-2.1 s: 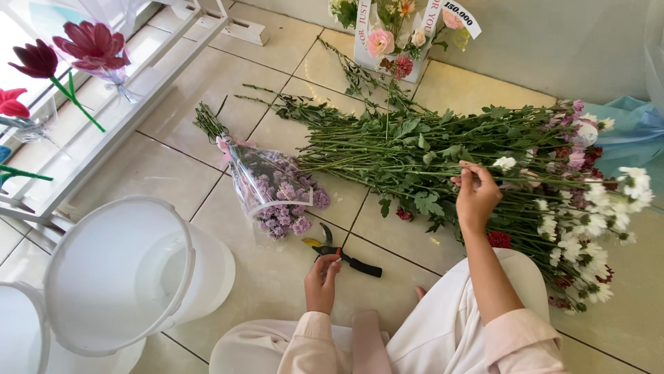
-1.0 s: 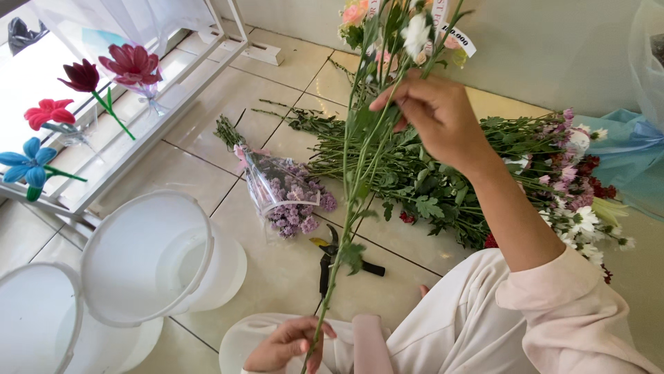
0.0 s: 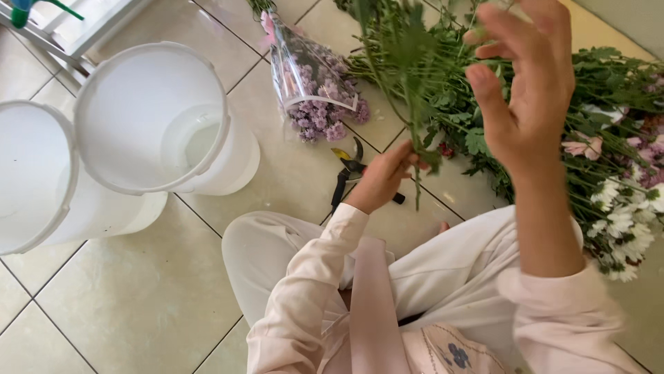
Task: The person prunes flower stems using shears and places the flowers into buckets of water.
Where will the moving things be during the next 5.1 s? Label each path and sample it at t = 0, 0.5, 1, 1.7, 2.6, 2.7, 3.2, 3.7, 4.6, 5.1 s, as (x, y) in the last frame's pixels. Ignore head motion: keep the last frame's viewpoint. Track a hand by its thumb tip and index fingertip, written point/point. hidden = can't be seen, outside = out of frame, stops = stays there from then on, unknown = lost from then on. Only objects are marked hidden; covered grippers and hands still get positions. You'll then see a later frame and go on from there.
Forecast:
black pruning shears with yellow blade: (353, 168) (353, 168) (367, 176) (409, 192) (420, 188) (419, 188) (415, 184) stops
long leafy stem with white flowers: (407, 73) (200, 119) (158, 244) (169, 222) (274, 246) (283, 251) (291, 250) (297, 248) (306, 243) (321, 254)
left hand: (412, 164)/(423, 154) (306, 158)/(319, 147) (241, 210)/(240, 199) (253, 201)/(260, 198) (323, 215)/(324, 213) (328, 222)/(329, 219) (332, 218)/(331, 215) (335, 219)/(334, 216) (344, 216)/(344, 213) (364, 217)/(365, 212)

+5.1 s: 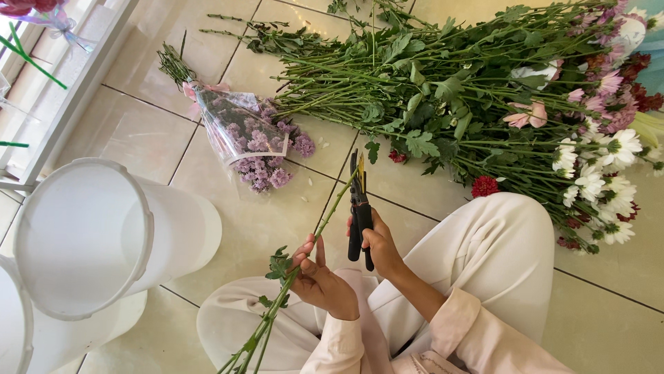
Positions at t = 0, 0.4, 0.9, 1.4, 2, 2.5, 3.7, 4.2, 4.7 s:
black pruning shears with yellow blade: (359, 205) (356, 205) (360, 206) (354, 209) (353, 213) (355, 206) (340, 204) (338, 208) (312, 232)
long leafy stem with white flowers: (264, 324) (271, 325) (270, 325) (255, 328) (256, 330) (258, 334) (230, 327) (216, 332) (204, 339)
left hand: (301, 268)/(304, 260) (304, 269)/(309, 260) (306, 268)/(310, 259) (290, 272)/(296, 268) (290, 277)/(296, 268) (296, 274)/(300, 266) (263, 284)/(266, 277) (242, 297)/(247, 289) (239, 298)/(243, 287)
right hand: (366, 246)/(351, 218) (356, 226)/(347, 218) (350, 228)/(351, 222) (351, 242)/(342, 228) (356, 241)/(344, 230) (353, 234)/(347, 226) (352, 241)/(347, 214) (355, 245)/(333, 218) (326, 264)/(305, 250)

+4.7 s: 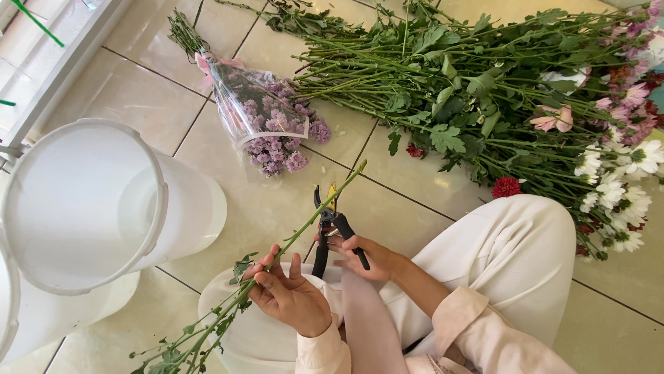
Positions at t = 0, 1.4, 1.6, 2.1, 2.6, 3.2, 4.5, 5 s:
black pruning shears with yellow blade: (330, 219) (354, 200) (356, 198) (359, 196) (364, 195) (365, 197) (351, 208) (341, 219)
long leafy stem with white flowers: (218, 322) (244, 323) (245, 321) (259, 321) (272, 322) (270, 325) (248, 327) (220, 324)
left hand: (258, 281)/(260, 271) (279, 272)/(283, 267) (280, 271)/(284, 266) (291, 269)/(296, 261) (307, 265)/(310, 259) (307, 263)/(310, 256) (289, 268)/(291, 260) (247, 284)/(253, 275)
right hand: (344, 253)/(321, 238) (357, 240)/(342, 214) (357, 237)/(346, 213) (359, 238)/(348, 213) (365, 235)/(352, 207) (359, 235)/(359, 215) (346, 226)/(341, 218) (344, 241)/(338, 228)

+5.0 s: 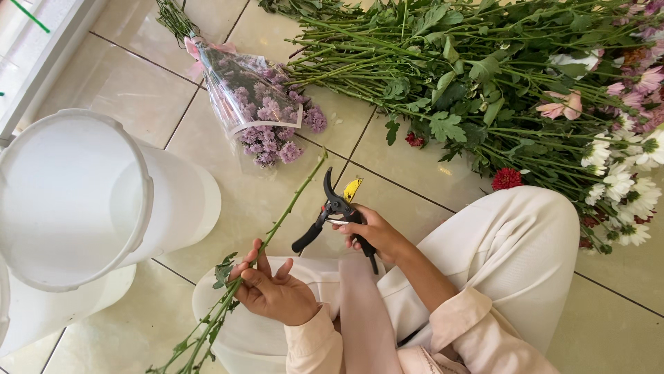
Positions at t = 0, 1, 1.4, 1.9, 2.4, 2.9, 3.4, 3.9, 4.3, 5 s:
black pruning shears with yellow blade: (338, 210) (338, 223) (340, 207) (348, 198) (353, 193) (363, 205) (346, 225) (348, 225) (349, 245) (330, 244)
long leafy stem with white flowers: (213, 318) (184, 330) (203, 320) (217, 312) (230, 306) (213, 321) outside outside outside outside
left hand: (240, 278)/(246, 268) (232, 293)/(231, 288) (255, 274)/(261, 269) (264, 266)/(271, 261) (275, 258)/(280, 248) (249, 269)/(254, 259) outside outside outside outside
right hand: (342, 233)/(336, 218) (346, 252)/(321, 236) (352, 238)/(330, 221) (353, 227)/(336, 218) (354, 220)/(345, 220) (365, 226)/(361, 230) (360, 235)/(366, 208) (349, 223)/(368, 211) (344, 222)/(359, 221) (335, 229)/(335, 228)

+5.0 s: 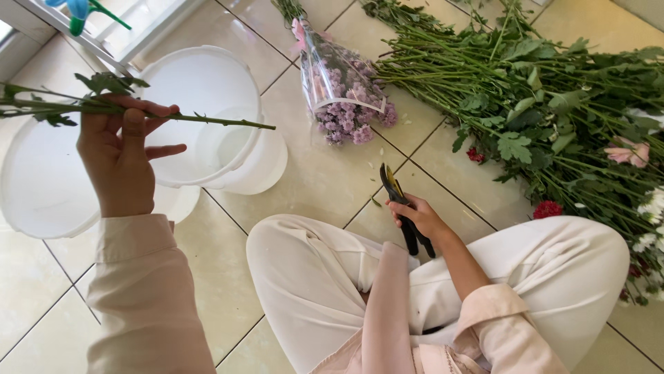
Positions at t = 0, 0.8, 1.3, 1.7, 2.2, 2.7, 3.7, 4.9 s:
black pruning shears with yellow blade: (400, 206) (406, 204) (426, 190) (441, 188) stops
long leafy stem with white flowers: (62, 106) (147, 0) (135, 4) (207, 1) outside (174, 16) (187, 22) (193, 33)
small green leaf: hidden hidden hidden hidden (233, 71) (260, 69) (346, 181) (346, 181)
left hand: (132, 108)/(135, 109) (211, 96)/(217, 93) (210, 98)/(215, 90) (222, 94)/(218, 93) (210, 88)/(209, 85) (197, 82)/(202, 78) (213, 91)/(211, 89) (235, 121)/(232, 122)
right hand: (391, 207)/(389, 209) (395, 206)/(396, 210) (419, 182)/(432, 179) (423, 174)/(437, 169) (225, 83)/(211, 66) (198, 71)/(201, 72) (198, 103)/(200, 75) (446, 168)/(437, 171)

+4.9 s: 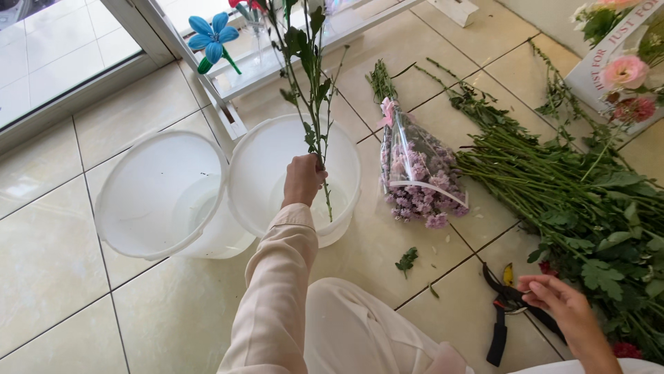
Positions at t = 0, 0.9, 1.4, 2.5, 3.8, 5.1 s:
black pruning shears with yellow blade: (508, 298) (508, 298) (508, 298) (508, 298) (508, 298) (541, 296)
long leafy stem with white flowers: (309, 99) (292, 83) (307, 99) stops
long flower stem with broad leaves: hidden hidden hidden hidden outside (500, 157)
left hand: (322, 181)/(320, 182) (321, 185)/(314, 190) (366, 244)/(375, 236) (448, 299)/(451, 298) (540, 319)/(522, 272) (515, 242)/(520, 225)
right hand: (530, 286)/(516, 284) (513, 297)/(498, 293) (551, 298)/(539, 293) (635, 286)/(628, 283) outside (551, 345)/(513, 300)

